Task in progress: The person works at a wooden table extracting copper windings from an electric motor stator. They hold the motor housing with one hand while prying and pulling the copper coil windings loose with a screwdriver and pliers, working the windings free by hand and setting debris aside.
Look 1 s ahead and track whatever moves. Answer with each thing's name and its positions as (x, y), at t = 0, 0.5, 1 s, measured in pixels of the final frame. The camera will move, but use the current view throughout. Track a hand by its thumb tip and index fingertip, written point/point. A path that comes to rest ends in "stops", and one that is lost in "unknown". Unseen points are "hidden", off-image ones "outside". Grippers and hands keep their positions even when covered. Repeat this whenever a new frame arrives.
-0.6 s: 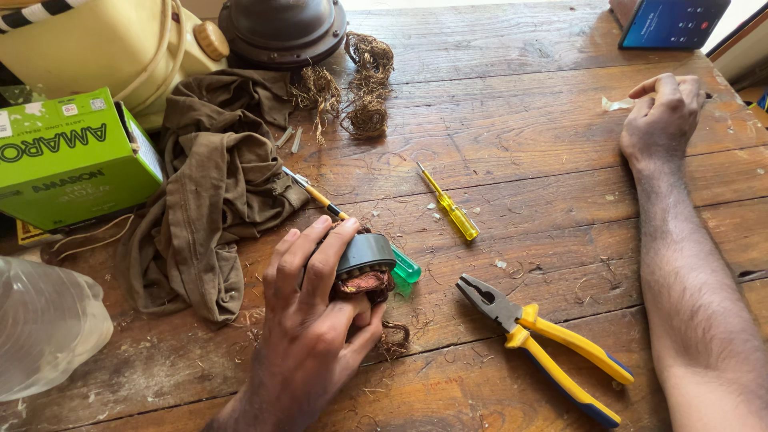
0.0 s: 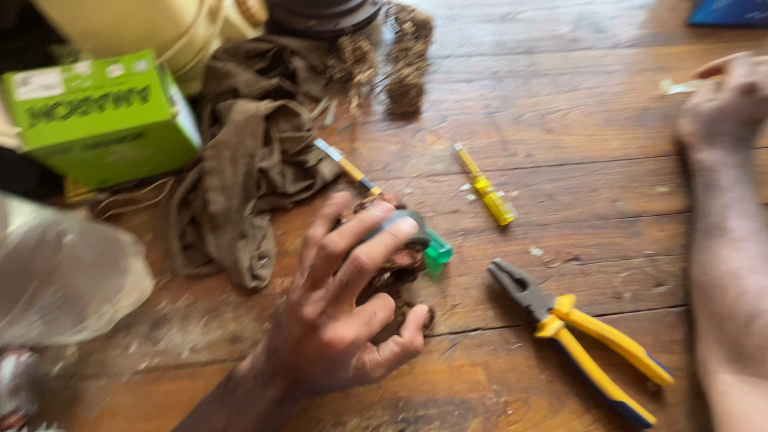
left hand: (417, 310)/(377, 308) (397, 284)/(400, 223) (388, 274)/(401, 214)

